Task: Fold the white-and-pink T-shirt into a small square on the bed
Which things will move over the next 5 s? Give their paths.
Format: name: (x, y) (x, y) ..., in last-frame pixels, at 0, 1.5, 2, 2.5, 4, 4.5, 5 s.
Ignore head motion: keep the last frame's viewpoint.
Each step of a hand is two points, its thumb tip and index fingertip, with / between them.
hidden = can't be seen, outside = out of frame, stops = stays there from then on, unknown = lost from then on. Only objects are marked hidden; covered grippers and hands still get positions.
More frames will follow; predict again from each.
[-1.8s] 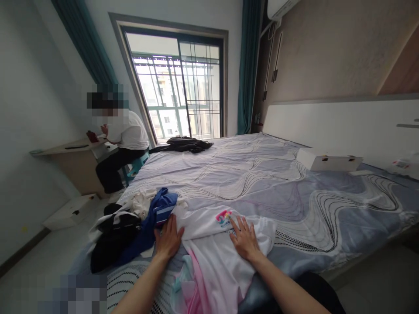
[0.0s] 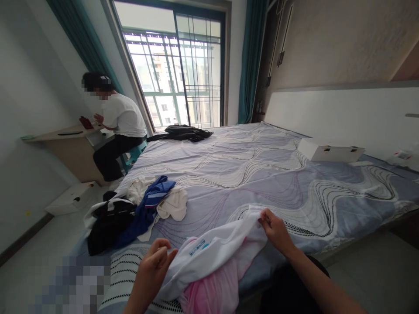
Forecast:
white-and-pink T-shirt: (213, 262) (214, 253) (214, 249) (214, 246) (218, 230) (216, 240) (223, 245)
left hand: (175, 250)/(162, 267) (148, 202)/(147, 200) unknown
right hand: (259, 218)/(262, 222) (273, 163)/(275, 169) unknown

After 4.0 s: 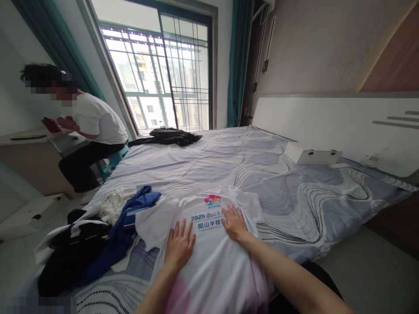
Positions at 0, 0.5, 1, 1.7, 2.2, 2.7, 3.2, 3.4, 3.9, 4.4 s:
white-and-pink T-shirt: (209, 249) (207, 261) (215, 269) (213, 258) (213, 254) (210, 255) (219, 252) (217, 254) (211, 249) (208, 238)
blue garment with striped trim: (126, 229) (126, 229) (126, 229) (126, 229) (136, 219) (137, 200) (119, 212) stops
right hand: (221, 221)/(222, 210) (257, 260)/(258, 265) (265, 252)/(266, 238) (238, 213)/(238, 203) (238, 214)/(238, 203) (238, 214)/(238, 203) (265, 211)/(266, 204) (235, 232)/(230, 217) (213, 235)/(210, 220) (210, 206)/(209, 197)

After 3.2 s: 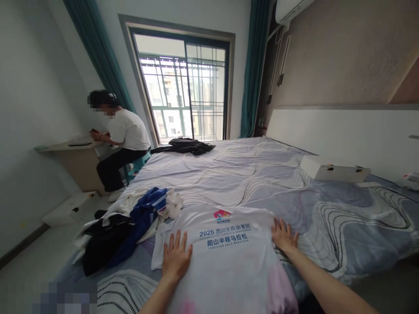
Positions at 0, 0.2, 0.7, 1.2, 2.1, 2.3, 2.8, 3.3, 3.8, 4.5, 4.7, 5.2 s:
white-and-pink T-shirt: (223, 262) (220, 263) (215, 258) (213, 247) (216, 259) (217, 253) (212, 231) (208, 233) (210, 234) (214, 253) (213, 255) (214, 260)
cream garment: (172, 204) (172, 204) (172, 204) (172, 204) (161, 205) stops
left hand: (186, 244)/(183, 231) (194, 259)/(193, 243) (205, 245)/(208, 232) (206, 218)/(207, 208) unknown
right hand: (272, 225)/(275, 218) (239, 243)/(235, 227) (217, 244)/(215, 228) (217, 214)/(216, 205) (243, 201)/(243, 196) (247, 204)/(251, 200) (242, 185)/(244, 186) (213, 205)/(214, 198) (230, 214)/(231, 204) (270, 259)/(273, 264) (277, 261)/(276, 272) (276, 283)/(276, 291)

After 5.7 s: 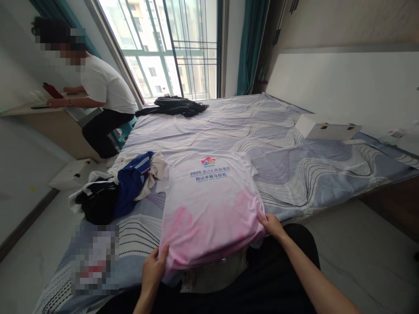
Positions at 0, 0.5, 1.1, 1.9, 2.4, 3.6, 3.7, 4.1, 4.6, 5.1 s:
white-and-pink T-shirt: (211, 207) (211, 207) (209, 197) (215, 186) (214, 185) (216, 183) (217, 184) (215, 183) (212, 187) (211, 188)
left hand: (168, 245)/(168, 249) (193, 218)/(194, 209) (200, 173)/(197, 166) (182, 149)/(179, 152) (207, 154)/(206, 149) (180, 162)/(174, 160) (180, 162)/(174, 159) (181, 162)/(175, 159) (166, 162)/(163, 161) (170, 163)/(163, 167)
right hand: (257, 217)/(257, 222) (234, 213)/(234, 199) (214, 170)/(215, 163) (242, 143)/(245, 143) (212, 154)/(213, 149) (252, 147)/(254, 148) (245, 147)/(246, 146) (227, 150)/(231, 145) (227, 155)/(230, 150) (227, 155)/(230, 151)

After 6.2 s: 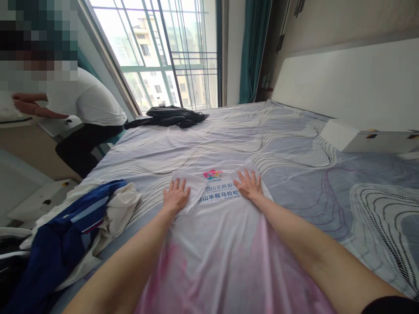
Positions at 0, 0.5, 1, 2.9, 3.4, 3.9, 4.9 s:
white-and-pink T-shirt: (219, 240) (221, 239) (220, 226) (226, 310) outside outside (219, 238)
left hand: (189, 186)/(185, 179) (187, 183)/(184, 175) (204, 172)/(205, 167) unknown

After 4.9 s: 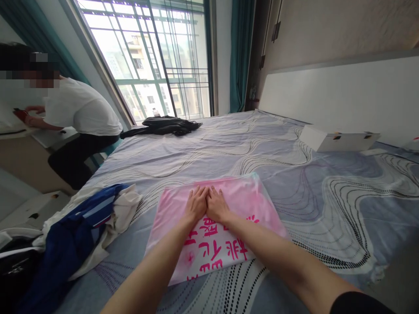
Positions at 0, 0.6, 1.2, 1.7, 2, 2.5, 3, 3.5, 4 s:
white-and-pink T-shirt: (215, 227) (214, 229) (214, 226) (215, 226) (216, 231) (222, 270) (215, 222) stops
left hand: (202, 191)/(202, 184) (177, 193)/(173, 186) (179, 216)/(177, 204) (159, 288)/(165, 257) (135, 295)/(151, 282) outside (154, 204)/(155, 205) (210, 212)/(208, 200) (179, 220)/(175, 209)
right hand: (209, 196)/(208, 185) (244, 183)/(245, 175) (251, 205)/(252, 193) (284, 248)/(277, 226) (298, 242)/(290, 244) (341, 269)/(331, 266) (267, 185)/(266, 184) (213, 213)/(213, 200) (256, 202)/(258, 191)

